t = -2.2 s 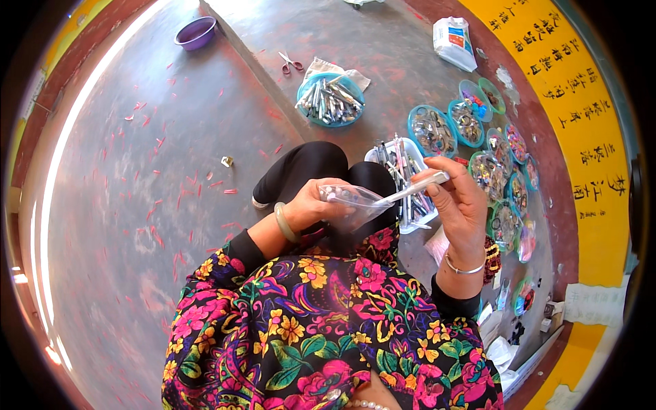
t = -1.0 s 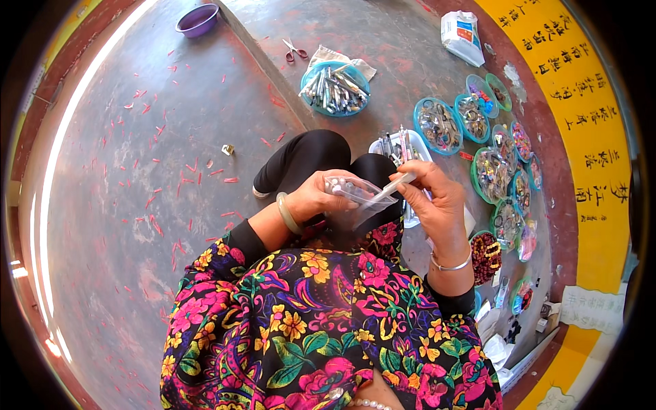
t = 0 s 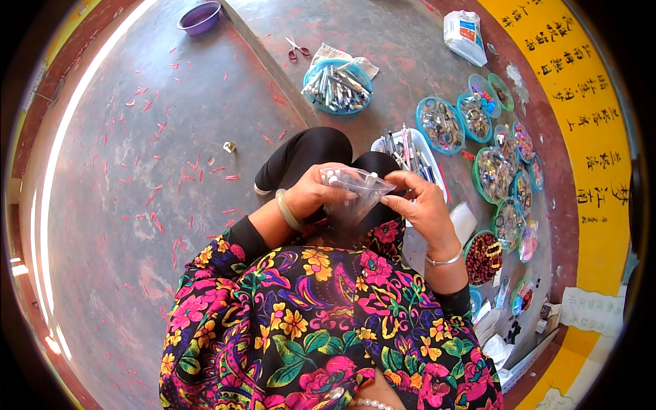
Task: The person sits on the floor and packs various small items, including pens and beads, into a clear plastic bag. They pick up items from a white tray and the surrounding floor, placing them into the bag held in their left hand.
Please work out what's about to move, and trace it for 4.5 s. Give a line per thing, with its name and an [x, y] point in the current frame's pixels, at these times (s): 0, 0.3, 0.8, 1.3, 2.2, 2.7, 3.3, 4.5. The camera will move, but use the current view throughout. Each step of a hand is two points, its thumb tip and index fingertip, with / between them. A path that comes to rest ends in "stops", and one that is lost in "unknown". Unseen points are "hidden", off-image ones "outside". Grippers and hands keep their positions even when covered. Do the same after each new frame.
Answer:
clear plastic zip bag: [354, 195] [356, 188] [311, 180] [301, 174] [311, 181] [316, 184] [315, 182] [330, 182]
white patterned pen: hidden hidden hidden hidden hidden [419, 183] [401, 170] [445, 172]
left hand: [351, 199]/[361, 179] [353, 193]/[363, 168] [299, 191]/[308, 156] [291, 188]/[299, 148] [309, 196]/[311, 154] [315, 201]/[322, 171] [315, 199]/[321, 169] [326, 198]/[335, 170]
right hand: [386, 198]/[388, 180] [396, 189]/[398, 183] [352, 180]/[351, 175] [345, 169]/[349, 165] [354, 182]/[354, 177] [425, 181]/[425, 181] [409, 189]/[412, 189] [453, 177]/[455, 164]

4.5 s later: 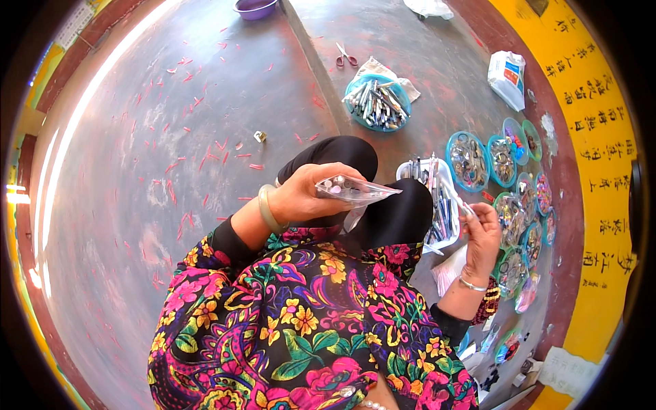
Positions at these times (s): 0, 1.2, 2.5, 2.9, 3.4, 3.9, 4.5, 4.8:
clear plastic zip bag: [355, 193] [351, 194] [336, 184] [338, 185] [337, 179] [328, 182] [335, 181] [335, 181]
white patterned pen: [464, 208] [399, 189] [362, 199] hidden hidden hidden hidden hidden
black pen with silver clip: hidden hidden hidden hidden hidden hidden [443, 204] [458, 215]
left hand: [347, 207]/[362, 182] [349, 209]/[364, 184] [330, 193]/[344, 161] [328, 193]/[341, 163] [324, 183]/[332, 156] [314, 188]/[322, 165] [322, 187]/[331, 164] [322, 188]/[333, 164]
right hand: [470, 215]/[475, 202] [419, 191]/[421, 177] [377, 189]/[379, 186] [376, 184]/[378, 180] [370, 190]/[372, 186] [447, 183]/[447, 180] [444, 204]/[447, 202] [476, 211]/[479, 207]

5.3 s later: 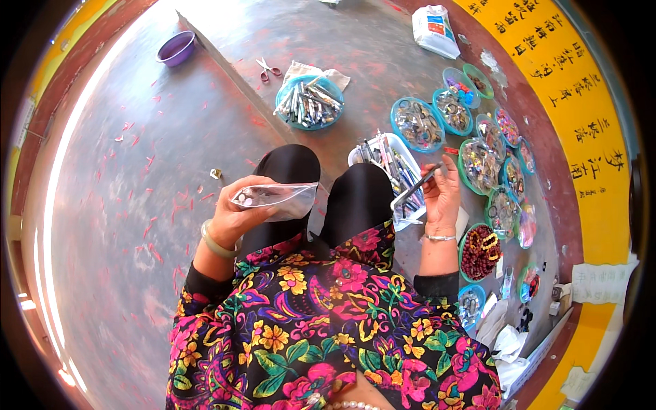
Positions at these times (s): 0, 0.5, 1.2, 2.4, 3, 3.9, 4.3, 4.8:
black pen with silver clip: [416, 187] [375, 231] [392, 181] [300, 194] [296, 197] hidden hidden hidden
left hand: [272, 212]/[274, 185] [275, 210]/[277, 183] [288, 211]/[291, 184] [284, 207]/[286, 181] [285, 212]/[289, 182] [276, 212]/[281, 173] [279, 211]/[282, 182] [280, 212]/[283, 181]
right hand: [435, 172]/[439, 160] [384, 246]/[375, 234] [403, 187]/[459, 139] [319, 174]/[312, 159] [323, 181]/[321, 182] [314, 178]/[316, 179] [324, 165]/[315, 158] [307, 204]/[299, 193]

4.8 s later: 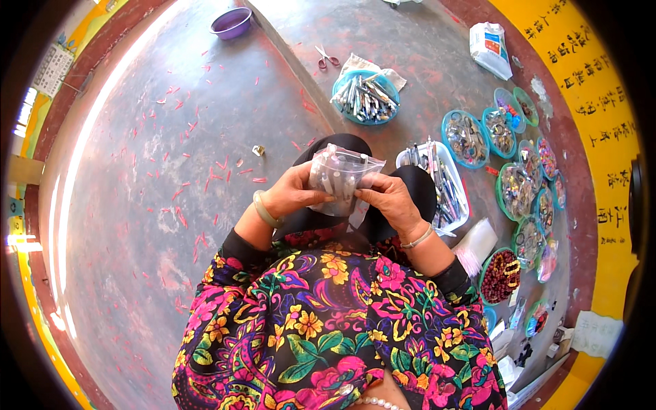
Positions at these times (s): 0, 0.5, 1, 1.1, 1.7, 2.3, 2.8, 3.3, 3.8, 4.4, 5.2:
clear plastic zip bag: [340, 179] [342, 178] [327, 176] [326, 177] [318, 179] [325, 183] [327, 180] [326, 173] [324, 175] [324, 186] [337, 187]
left hand: [330, 198]/[338, 169] [336, 192]/[341, 165] [325, 188]/[330, 161] [324, 184]/[329, 159] [304, 176]/[324, 161] [323, 181]/[330, 164] [324, 180]/[329, 163] [317, 186]/[323, 158] [318, 185]/[324, 157] [322, 199]/[328, 164] [329, 195]/[338, 167]
right hand: [357, 195]/[351, 184] [357, 201]/[349, 173] [341, 188]/[338, 169] [341, 185]/[338, 169] [339, 176]/[341, 185] [339, 193]/[336, 189] [348, 183]/[346, 185] [345, 184]/[340, 171] [352, 176]/[347, 165] [364, 179]/[362, 175] [369, 185]/[366, 180]

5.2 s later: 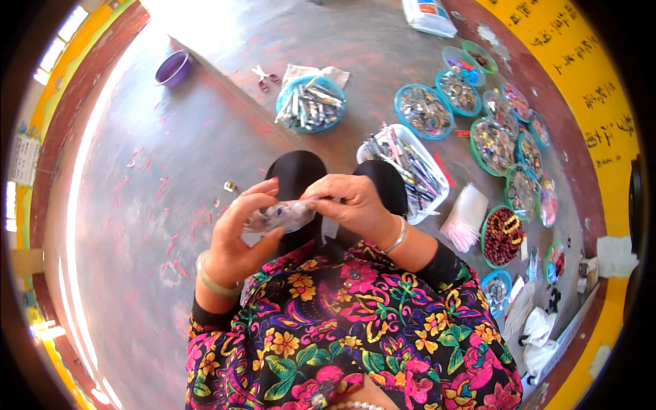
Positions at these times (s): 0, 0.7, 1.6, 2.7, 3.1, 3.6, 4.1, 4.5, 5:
clear plastic zip bag: [280, 217] [281, 215] [274, 214] [261, 236] [279, 226] [289, 223] [284, 215] stops
left hand: [275, 228]/[272, 200] [273, 248]/[279, 235] [269, 246]/[275, 240] [276, 250]/[270, 216] [286, 235]/[285, 214] [289, 235]/[292, 214] [282, 229]/[283, 203] [278, 221]/[280, 195] [281, 228]/[286, 207]
right hand: [313, 204]/[309, 200] [316, 207]/[311, 202] [310, 210]/[306, 204] [291, 222]/[288, 218] [300, 238]/[287, 198] [303, 230]/[295, 218] [302, 221]/[294, 207] [301, 208]/[292, 191] [305, 208]/[297, 196]

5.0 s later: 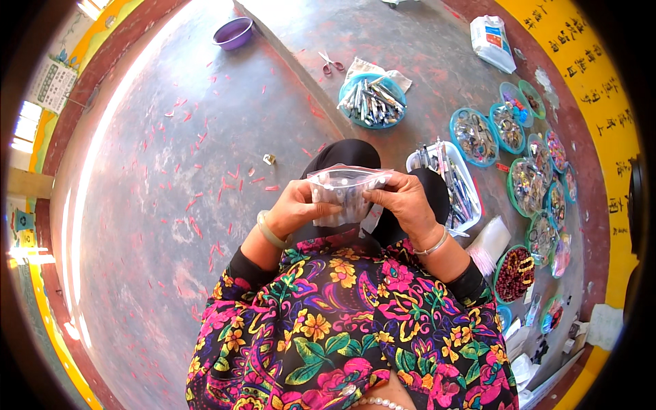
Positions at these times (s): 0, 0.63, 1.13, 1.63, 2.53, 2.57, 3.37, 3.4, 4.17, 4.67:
clear plastic zip bag: [345, 194] [345, 195] [346, 194] [344, 195] [345, 200] [345, 200] [357, 205] [356, 205] [359, 205] [350, 206]
blue pen: hidden hidden hidden [456, 192] [429, 238] [428, 236] [459, 173] [453, 169] [380, 182] [359, 196]
left hand: [336, 208]/[344, 189] [342, 208]/[350, 183] [343, 208]/[351, 187] [341, 211]/[348, 188] [342, 213]/[351, 191] [342, 212]/[350, 190] [354, 219]/[362, 199] [354, 219]/[362, 199] [356, 225]/[367, 198] [355, 219]/[363, 193]
right hand: [366, 194]/[359, 181] [368, 196]/[366, 187] [458, 175]/[461, 169] [460, 186]/[461, 182] [436, 234]/[428, 229] [433, 241]/[423, 235] [471, 172]/[518, 129] [465, 169]/[510, 125] [388, 183]/[391, 145] [365, 198]/[361, 183]

